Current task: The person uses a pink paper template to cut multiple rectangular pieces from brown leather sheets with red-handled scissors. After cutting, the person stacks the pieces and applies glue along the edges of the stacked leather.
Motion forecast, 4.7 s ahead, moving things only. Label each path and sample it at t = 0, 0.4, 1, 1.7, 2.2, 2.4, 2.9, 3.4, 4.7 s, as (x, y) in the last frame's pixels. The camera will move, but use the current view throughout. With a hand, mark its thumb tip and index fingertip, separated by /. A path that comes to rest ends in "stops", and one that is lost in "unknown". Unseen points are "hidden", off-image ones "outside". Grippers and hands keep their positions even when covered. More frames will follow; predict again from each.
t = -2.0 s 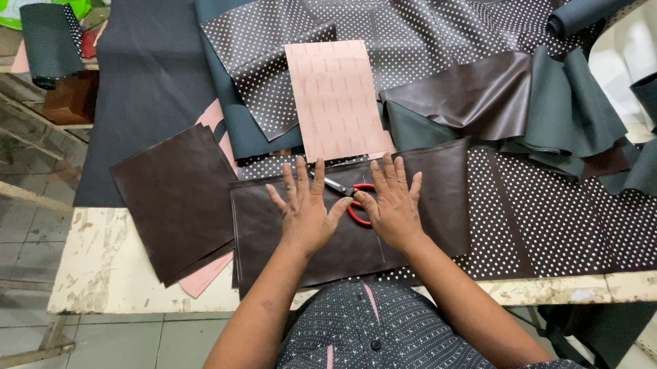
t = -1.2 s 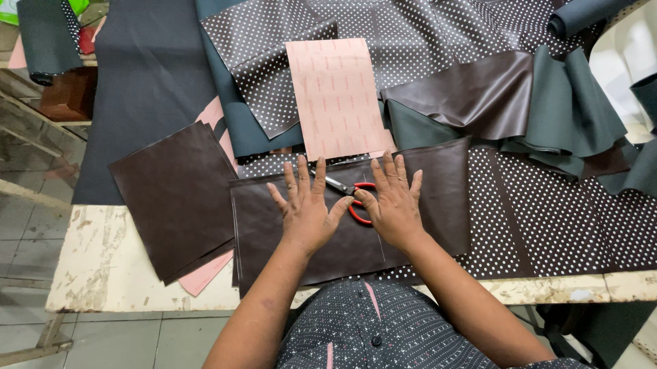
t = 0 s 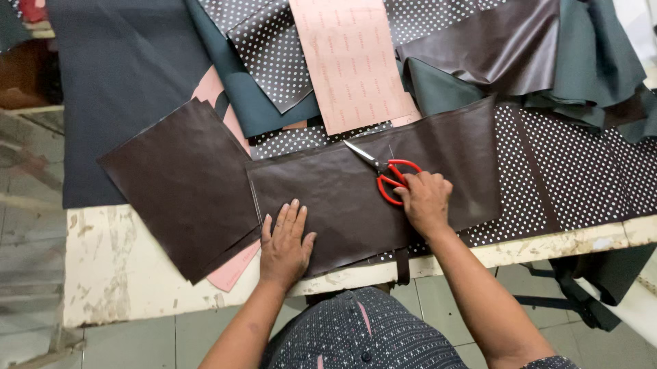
red-handled scissors: (384, 170) (435, 154) stops
pink rectangular paper template: (349, 59) (349, 59) (360, 52) (339, 200) (332, 200) (332, 202) (330, 201) (329, 202) (317, 208)
left hand: (315, 234)/(304, 206) (315, 235)/(302, 204) (310, 232)/(295, 203) (265, 238)/(261, 228) (273, 241)/(263, 225) (257, 243)/(263, 227) (355, 243)/(349, 215) (359, 242)/(352, 213) (345, 252)/(339, 224)
right hand: (394, 187)/(402, 171) (435, 162)/(450, 147) (368, 85)/(362, 88) (400, 194)/(401, 188) (392, 200)/(399, 185) (392, 200)/(399, 183) (389, 202)/(400, 182) (391, 200)/(398, 182) outside

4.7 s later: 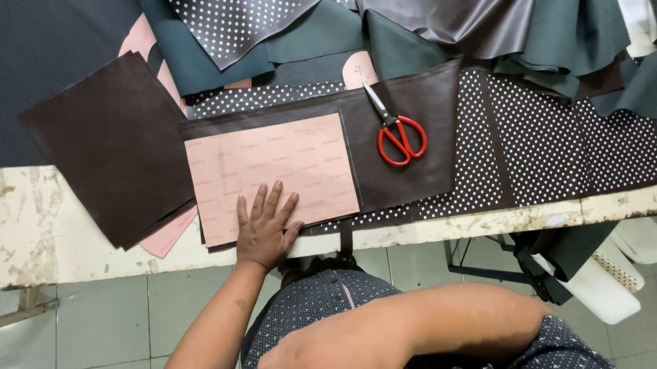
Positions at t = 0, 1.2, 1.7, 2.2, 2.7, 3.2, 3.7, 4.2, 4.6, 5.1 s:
thin yellow marking pen: hidden hidden hidden hidden hidden hidden hidden (351, 105) (371, 125) (356, 120)
left hand: (301, 223)/(296, 194) (299, 229)/(293, 199) (306, 169)/(309, 161) (331, 173)/(325, 164) (297, 281)/(302, 275) (292, 276)/(297, 278) (285, 275)/(281, 276) (316, 176)/(315, 168) (337, 197)/(330, 153) (338, 210)/(337, 147)
right hand: outside (306, 342)/(301, 323) (301, 312)/(283, 298) (336, 142)/(348, 98) (338, 141)/(343, 120) (271, 283)/(269, 281) (264, 268)/(266, 261) (360, 111)/(363, 103) (375, 128)/(371, 122) (357, 116)/(353, 112)

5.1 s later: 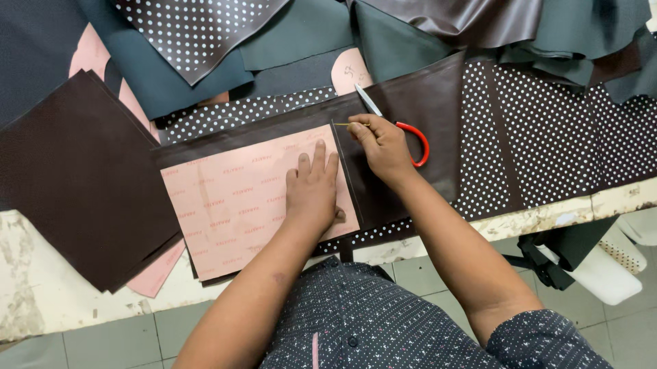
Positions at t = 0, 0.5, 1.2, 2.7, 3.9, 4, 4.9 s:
red-handled scissors: (394, 124) (394, 124) (394, 124) (389, 130) (367, 242) (368, 242) (371, 230)
pink rectangular paper template: (261, 200) (259, 200) (260, 204) (199, 233) stops
brown leather sheet with marked lines: (357, 179) (357, 179) (357, 179) (330, 186) stops
thin yellow marking pen: (351, 124) (341, 133) hidden (305, 82) stops
left hand: (337, 220)/(332, 153) (341, 219)/(332, 153) (347, 216)/(357, 176) (325, 206)/(332, 219) (349, 209)/(351, 218) (349, 209)/(351, 217) (350, 215)/(348, 236)
right hand: (352, 121)/(347, 116) (345, 133)/(344, 128) (404, 176)/(404, 183) (391, 152)/(399, 135) (367, 245)/(359, 254) (366, 244)/(360, 255) (367, 235)/(365, 243)

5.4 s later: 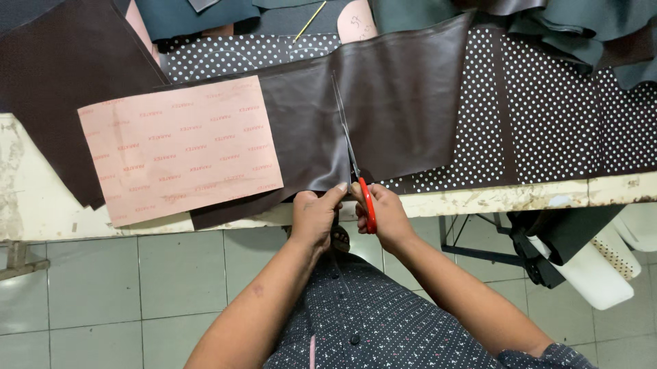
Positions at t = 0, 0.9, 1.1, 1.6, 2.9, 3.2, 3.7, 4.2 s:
red-handled scissors: (359, 179) (357, 143) (359, 145) (359, 129) (366, 110) (299, 152) (294, 128) (314, 103)
pink rectangular paper template: (182, 150) (182, 150) (182, 150) (182, 150) (182, 150) (186, 150) (176, 129) (211, 135)
brown leather sheet with marked lines: (314, 128) (310, 124) (310, 124) (310, 123) (293, 108) stops
left hand: (343, 183)/(340, 204) (347, 188)/(348, 201) (347, 189)/(347, 202) (350, 194)/(350, 186) (345, 219)/(344, 229) (167, 186)/(118, 183) (166, 189)/(119, 196) (169, 200)/(163, 208)
right hand: (355, 184)/(356, 199) (355, 148)/(359, 165) (356, 152)/(360, 167) (354, 135)/(359, 154) (345, 124)/(371, 111) (290, 174)/(304, 163) (279, 149)/(303, 137) (297, 124)/(317, 113)

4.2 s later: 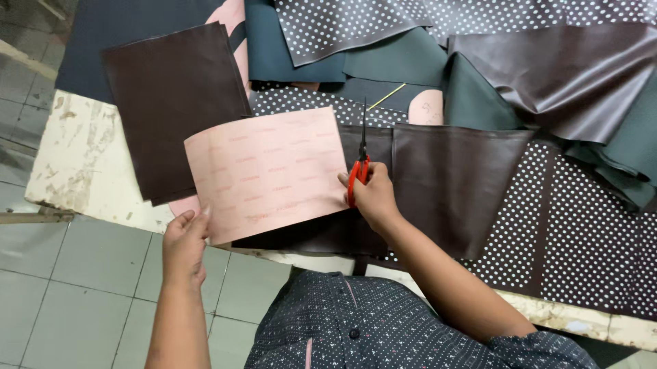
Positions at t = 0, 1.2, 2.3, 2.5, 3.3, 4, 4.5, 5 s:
red-handled scissors: (362, 160) (490, 198) (361, 166) (345, 170) (358, 244) (329, 244) (328, 241) (330, 226)
pink rectangular paper template: (269, 174) (506, 116) (500, 129) stops
brown leather sheet with marked lines: (334, 228) (301, 188) (271, 119) (273, 115) (279, 110) (274, 109) stops
left hand: (206, 209)/(196, 211) (237, 222)/(230, 213) (280, 178)/(285, 181) (265, 207)/(280, 209) (318, 189)/(321, 198) (323, 201)/(323, 210) (321, 203)/(321, 213) (320, 206)/(316, 222)
right hand: (341, 175)/(362, 169) (475, 199)/(495, 194) (346, 180)/(363, 173) (331, 183)/(350, 176) (350, 239)/(350, 246) (322, 241)/(315, 259) (319, 244)/(316, 259) (322, 228)/(319, 246)

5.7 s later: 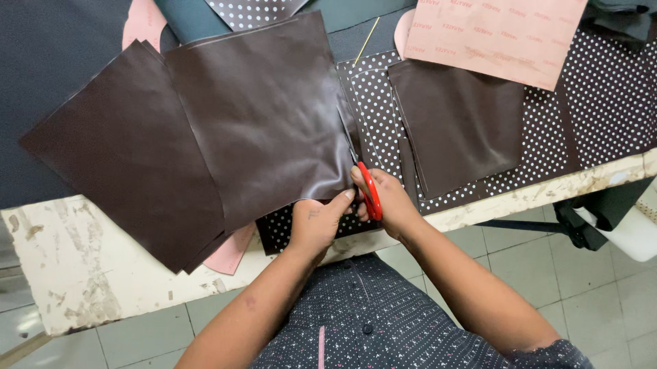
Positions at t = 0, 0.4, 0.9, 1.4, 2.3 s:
red-handled scissors: (359, 166) (360, 162) (357, 146) (356, 134) (359, 112)
brown leather sheet with marked lines: (265, 121) (268, 125) (275, 134) (276, 141) (283, 150)
left hand: (350, 193)/(348, 211) (347, 203)/(349, 209) (348, 215)/(345, 229) (346, 224)/(346, 232) (343, 237)/(331, 262)
right hand: (356, 170)/(359, 189) (355, 166)/(359, 185) (351, 152)/(356, 173) (349, 138)/(355, 161) (351, 111)/(355, 134)

